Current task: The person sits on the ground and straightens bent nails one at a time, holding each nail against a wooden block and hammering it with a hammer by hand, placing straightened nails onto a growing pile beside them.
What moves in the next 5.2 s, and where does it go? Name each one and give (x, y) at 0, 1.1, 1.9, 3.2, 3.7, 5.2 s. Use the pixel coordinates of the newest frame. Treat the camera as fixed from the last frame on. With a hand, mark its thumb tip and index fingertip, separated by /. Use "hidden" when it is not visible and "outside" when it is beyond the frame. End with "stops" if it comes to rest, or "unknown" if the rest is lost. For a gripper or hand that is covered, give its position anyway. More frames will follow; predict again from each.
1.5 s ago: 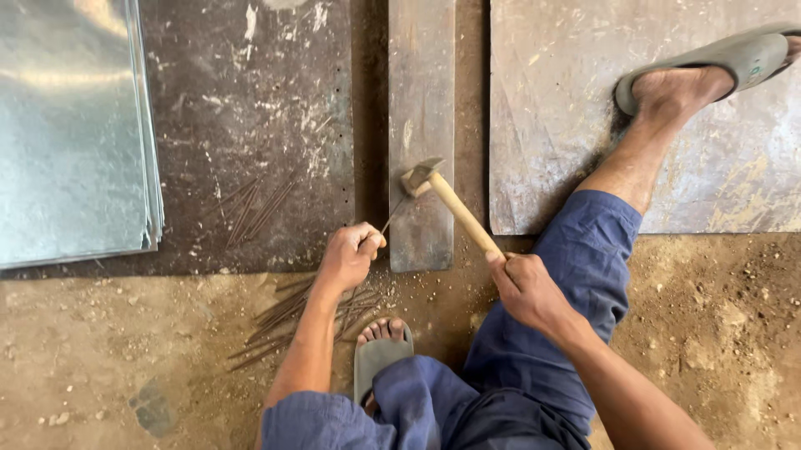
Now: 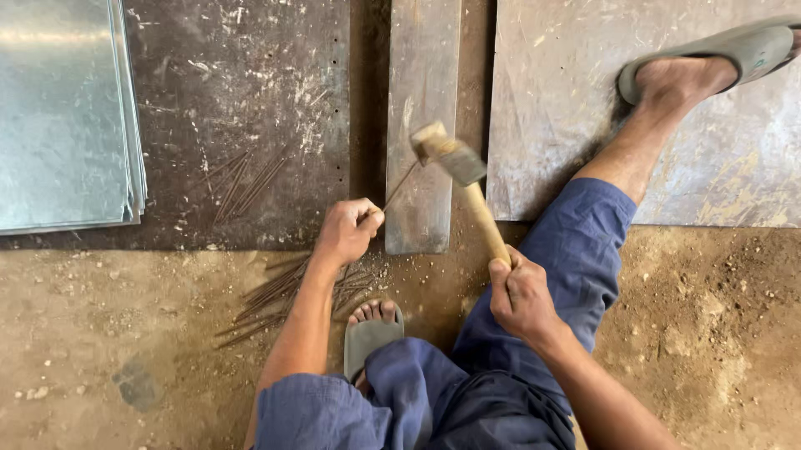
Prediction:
wooden-handled hammer: (473, 196) (449, 198) (470, 183) (468, 181) (453, 200) (436, 202)
right hand: (492, 251)/(496, 270) (484, 264)/(495, 288) (497, 247)/(504, 274) (497, 238)/(505, 264) (487, 251)/(500, 276) (471, 256)/(489, 278)

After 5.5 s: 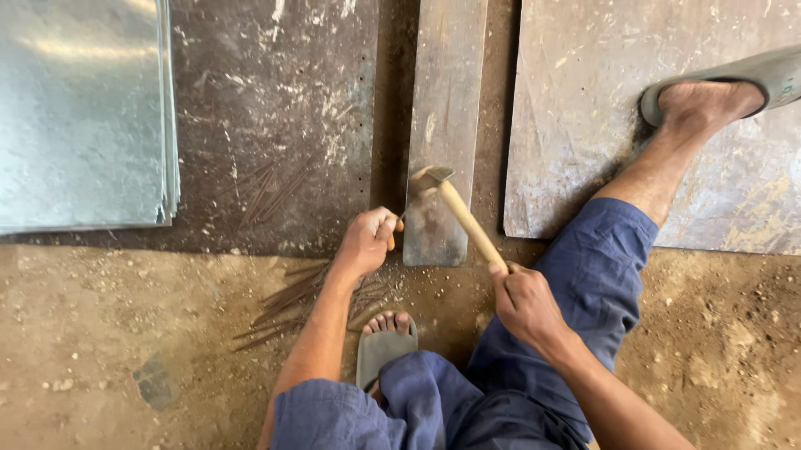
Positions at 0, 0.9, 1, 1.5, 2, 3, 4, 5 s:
wooden-handled hammer: (462, 212) (474, 224) (475, 226) (482, 232) (482, 192) (479, 195) (463, 212) (482, 180)
long rusty nail: (408, 209) hidden hidden hidden (423, 190) (420, 188) (413, 204) (419, 191)
left hand: (392, 219)/(396, 229) (437, 176)/(433, 173) (443, 180)/(441, 173) (406, 227)/(399, 223) (409, 222)/(400, 223) (404, 221)/(399, 226) stops

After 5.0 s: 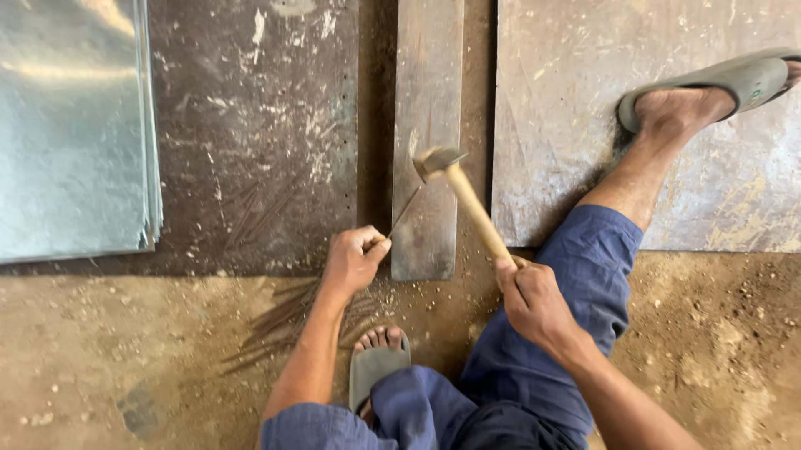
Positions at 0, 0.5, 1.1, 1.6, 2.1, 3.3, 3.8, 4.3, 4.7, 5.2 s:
wooden-handled hammer: (468, 198) (458, 216) (461, 217) (483, 211) (473, 217) (465, 252) (468, 250) (471, 247) (474, 245) (465, 225)
left hand: (387, 244)/(383, 245) (390, 246)/(384, 249) (395, 248)/(385, 252) (397, 252)/(386, 254) (399, 251)/(385, 250) (287, 290)/(284, 285) (258, 307)/(261, 296) (314, 291)/(310, 290) (396, 246)/(387, 246) (398, 250)/(390, 249)
right hand: (501, 263)/(507, 296) (496, 266)/(506, 292) (499, 267)/(509, 294) (508, 271)/(512, 291) (505, 276)/(514, 300) (488, 305)/(498, 330) unknown

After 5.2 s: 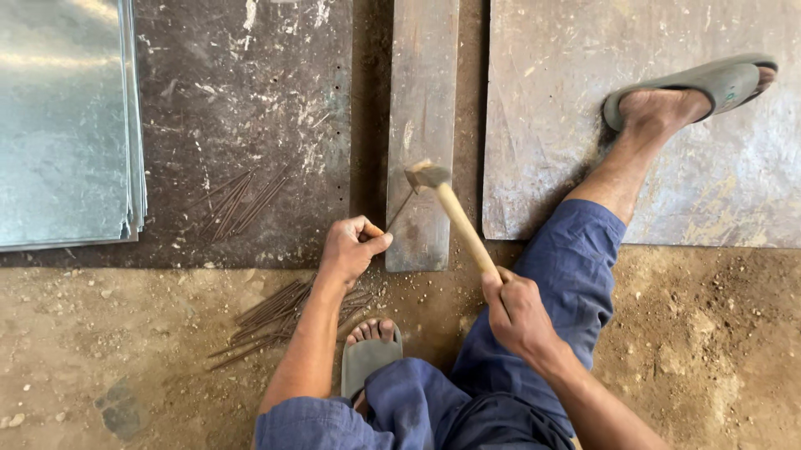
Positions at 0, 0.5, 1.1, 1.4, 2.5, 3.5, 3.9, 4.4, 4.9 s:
wooden-handled hammer: (458, 215) (444, 247) (455, 223) (466, 225) (461, 205) (477, 208) (448, 225) (467, 187) (452, 213)
long rusty nail: (399, 210) (402, 209) (395, 221) (398, 216) (398, 210) (397, 209) (389, 222) (398, 193) (394, 198)
left hand: (390, 240)/(383, 239) (390, 241)/(382, 242) (386, 246)/(377, 247) (382, 245)/(377, 246) (378, 242)/(376, 247) (371, 233)/(375, 241) (374, 234)/(370, 235) (381, 217)/(378, 220) (381, 216)/(377, 221)
right hand: (485, 279)/(488, 294) (483, 291)/(489, 305) (491, 272)/(500, 295) (491, 273)/(496, 293) (492, 268)/(499, 297) (494, 270)/(497, 294) (474, 272)/(490, 298) (490, 245)/(497, 270) (483, 262)/(495, 288)

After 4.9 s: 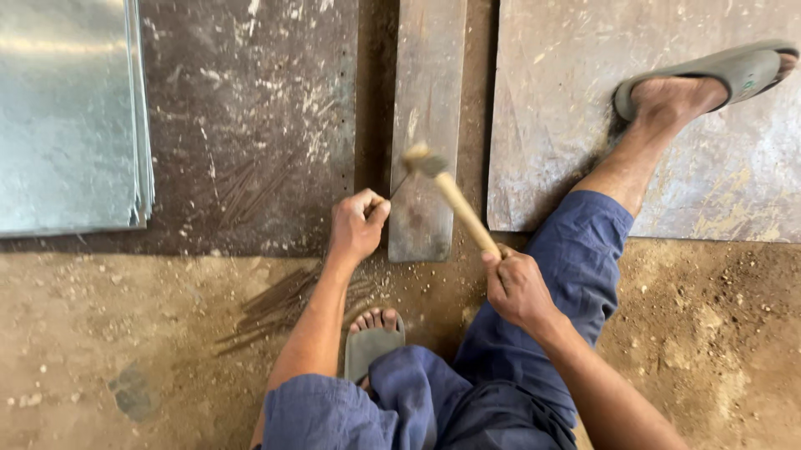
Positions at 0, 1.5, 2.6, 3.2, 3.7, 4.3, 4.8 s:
wooden-handled hammer: (457, 200) (474, 186) (486, 219) (478, 233) (478, 232) (465, 205) (458, 200)
long rusty nail: (399, 185) (407, 186) (389, 190) (420, 191) (396, 208) (397, 193) (397, 190)
left hand: (386, 203)/(382, 207) (393, 216)/(384, 217) (374, 213)/(366, 214) (402, 192)/(397, 198) (398, 222)/(396, 221) (391, 214)/(385, 214) (389, 212)/(384, 218)
right hand: (486, 249)/(499, 276) (503, 238)/(511, 266) (499, 273)/(512, 301) (496, 283)/(507, 313) (495, 285)/(506, 316) (486, 258)/(493, 285) (484, 256)/(487, 272)

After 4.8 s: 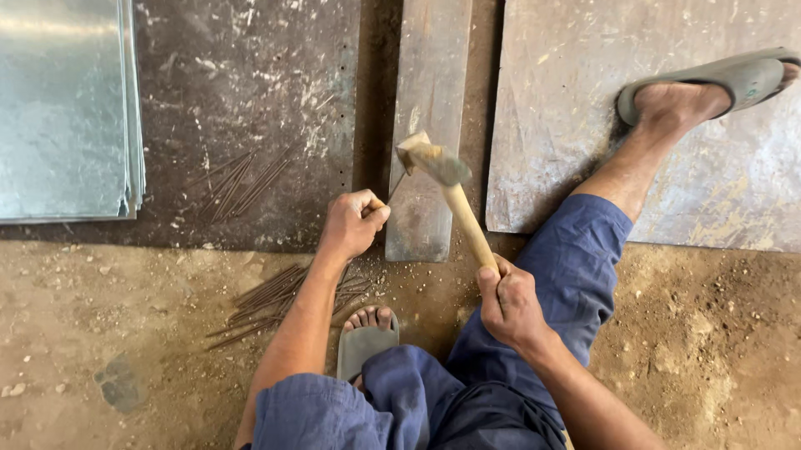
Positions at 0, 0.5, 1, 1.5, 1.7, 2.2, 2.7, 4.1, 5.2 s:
wooden-handled hammer: (457, 200) (450, 202) (453, 195) (474, 176) (456, 189) (439, 222) (468, 195) (461, 184) (468, 208)
long rusty nail: (396, 188) (393, 190) (396, 187) (401, 183) (396, 191) (398, 190) (401, 189) (394, 188) (240, 178)
left hand: (386, 210)/(381, 215) (383, 209)/(379, 215) (384, 212)/(379, 216) (387, 215)/(379, 218) (387, 216)/(380, 217) (391, 216)/(383, 217) (388, 222)/(380, 223) (378, 217)/(377, 224) (238, 199)/(229, 196)
right hand: (481, 257)/(484, 274) (477, 257)/(491, 285) (485, 245)/(492, 269) (492, 247)/(496, 274) (486, 251)/(495, 277) (472, 270)/(486, 292) (489, 256)/(496, 282) (484, 247)/(495, 277) (486, 258)/(494, 285)

